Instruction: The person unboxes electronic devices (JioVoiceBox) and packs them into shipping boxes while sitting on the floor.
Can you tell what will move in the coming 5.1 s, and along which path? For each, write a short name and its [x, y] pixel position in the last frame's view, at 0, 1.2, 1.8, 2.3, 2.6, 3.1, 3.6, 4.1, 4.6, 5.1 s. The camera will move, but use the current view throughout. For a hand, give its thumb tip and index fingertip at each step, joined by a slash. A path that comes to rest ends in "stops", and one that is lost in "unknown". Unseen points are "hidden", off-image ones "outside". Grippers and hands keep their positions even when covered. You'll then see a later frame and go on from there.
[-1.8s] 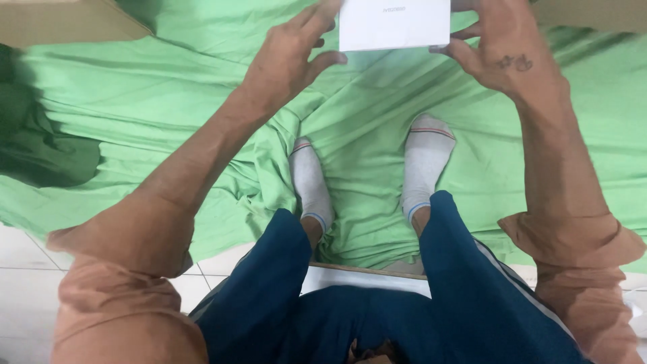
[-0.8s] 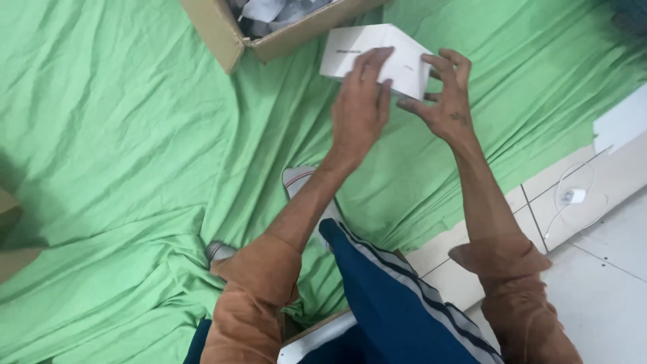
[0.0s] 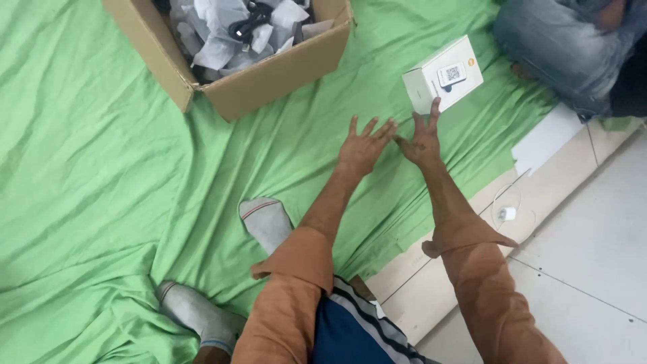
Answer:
left hand: [367, 153]/[395, 124] [16, 214]/[11, 209] [22, 214]/[15, 208] [37, 201]/[31, 196] [40, 199]/[35, 192] [41, 198]/[36, 193] [44, 196]/[39, 193] [45, 196]/[39, 195] [47, 195]/[43, 191] [47, 196]/[44, 193]
right hand: [397, 138]/[418, 108] [161, 224]/[137, 212] [205, 239]/[187, 224] [203, 242]/[188, 225] [201, 243]/[187, 227] [204, 240]/[190, 224] [206, 239]/[191, 223] [204, 239]/[191, 223] [205, 238]/[192, 221] [208, 234]/[194, 218]

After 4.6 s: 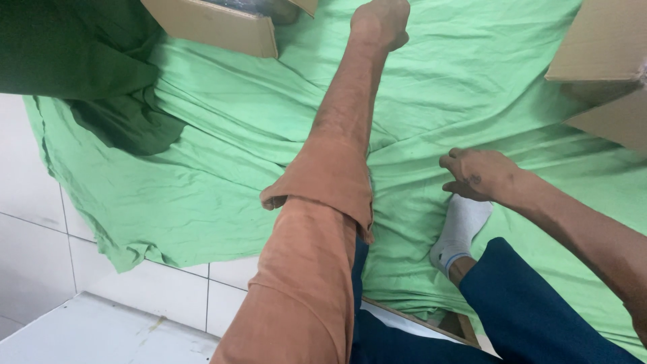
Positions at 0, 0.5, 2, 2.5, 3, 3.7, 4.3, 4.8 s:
white JioVoiceBox box: hidden hidden [262, 88] [434, 124] [445, 145] [447, 136] [446, 142] [428, 141]
black cable in translucent wrap: hidden hidden hidden hidden hidden hidden [428, 145] [410, 143]
left hand: [394, 33]/[393, 26] [395, 34]/[394, 29] [215, 100]/[227, 93] [392, 156]/[403, 164] [428, 182]/[444, 176] [408, 151]/[439, 113] [423, 149]/[409, 150] [402, 137]/[400, 138]
right hand: [446, 191]/[448, 168] [451, 191]/[451, 167] [281, 98]/[298, 62] [437, 132]/[462, 82] [478, 87]/[449, 92] [443, 167]/[448, 139] [431, 136]/[434, 138] [421, 143]/[421, 142]

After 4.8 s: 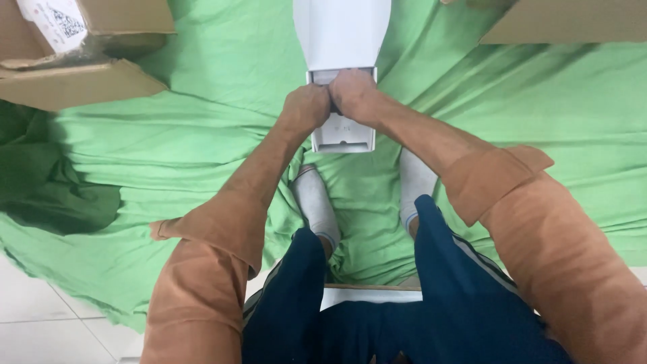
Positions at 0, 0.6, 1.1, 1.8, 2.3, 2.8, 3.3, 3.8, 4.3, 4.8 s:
white JioVoiceBox box: [342, 96] [340, 100] [352, 100] [350, 97] [342, 102] [344, 96] [344, 94] [349, 114] [352, 109] [358, 102]
black cable in translucent wrap: [334, 104] [334, 110] [497, 10] hidden hidden hidden hidden hidden hidden hidden
left hand: [323, 102]/[323, 104] [323, 114]/[321, 105] [434, 21]/outside [328, 136]/[331, 78] [322, 125]/[335, 64] [273, 10]/[278, 26] [311, 100]/[306, 72] [324, 115]/[304, 76] [327, 113]/[305, 70] [326, 107]/[308, 70]
right hand: [344, 99]/[344, 97] [339, 111]/[337, 91] [448, 41]/outside [365, 137]/[353, 89] [362, 110]/[349, 85] outside/[374, 7] [376, 104]/[369, 42] [379, 113]/[369, 73] [376, 113]/[369, 65] [377, 105]/[372, 60]

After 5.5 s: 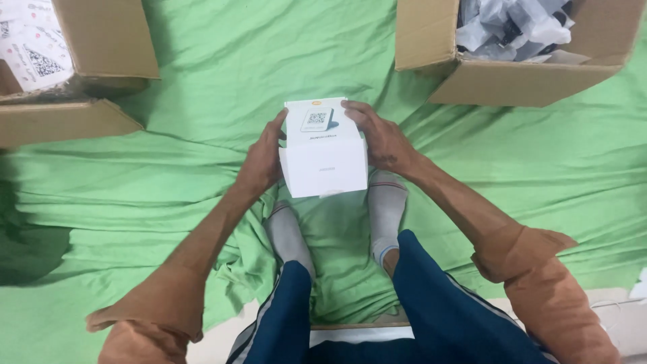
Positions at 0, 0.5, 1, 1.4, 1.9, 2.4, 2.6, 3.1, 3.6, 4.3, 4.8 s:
left hand: [289, 153]/[279, 106] [279, 146]/[284, 113] [285, 123]/[279, 114] [295, 164]/[286, 115] [292, 154]/[291, 131] [294, 139]/[288, 128] [294, 143]/[288, 130] [290, 150]/[288, 132] [293, 149]/[291, 126] [290, 143]/[284, 125] [297, 139]/[290, 131]
right hand: [348, 145]/[346, 112] [350, 149]/[344, 116] [349, 149]/[341, 119] [349, 148]/[348, 112] [344, 148]/[348, 107] [347, 160]/[349, 111] [351, 157]/[350, 114] [349, 153]/[352, 119] [351, 151]/[354, 115] [349, 148]/[353, 108] [351, 159]/[354, 116]

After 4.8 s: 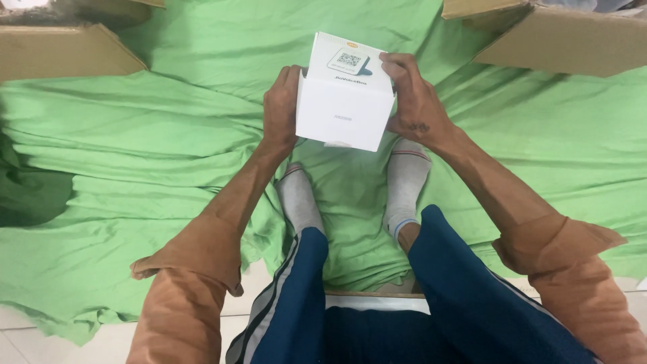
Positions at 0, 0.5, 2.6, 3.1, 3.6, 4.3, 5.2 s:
white JioVoiceBox box: [346, 93] [334, 104] [375, 31] [486, 39] outside hidden [631, 154]
left hand: [313, 87]/[307, 78] [282, 105]/[293, 81] [331, 27]/[323, 17] [390, 77]/[382, 10] [616, 150]/outside [49, 179]/[23, 172] [300, 165]/[299, 147]
right hand: [372, 114]/[382, 63] [384, 119]/[374, 85] unknown

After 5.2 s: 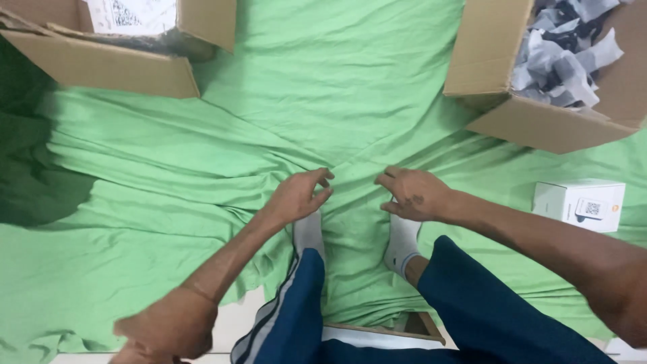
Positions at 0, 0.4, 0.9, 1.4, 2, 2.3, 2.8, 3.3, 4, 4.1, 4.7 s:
left hand: [328, 188]/[328, 175] [286, 85]/[286, 84] [251, 88]/[244, 81] [256, 88]/[252, 84] [260, 88]/[258, 85] [260, 89]/[256, 86] [261, 88]/[257, 83] [261, 85]/[259, 79] [339, 199]/[334, 179] [306, 206]/[301, 184] [115, 103]/[131, 110]
right hand: [381, 207]/[377, 181] [369, 124]/[365, 107] [390, 130]/[388, 114] [403, 141]/[400, 124] [412, 143]/[410, 127] [415, 142]/[413, 126] [415, 141]/[415, 126] [418, 141]/[417, 125] [347, 182]/[344, 168] [325, 189]/[315, 168] [207, 172]/[186, 102]

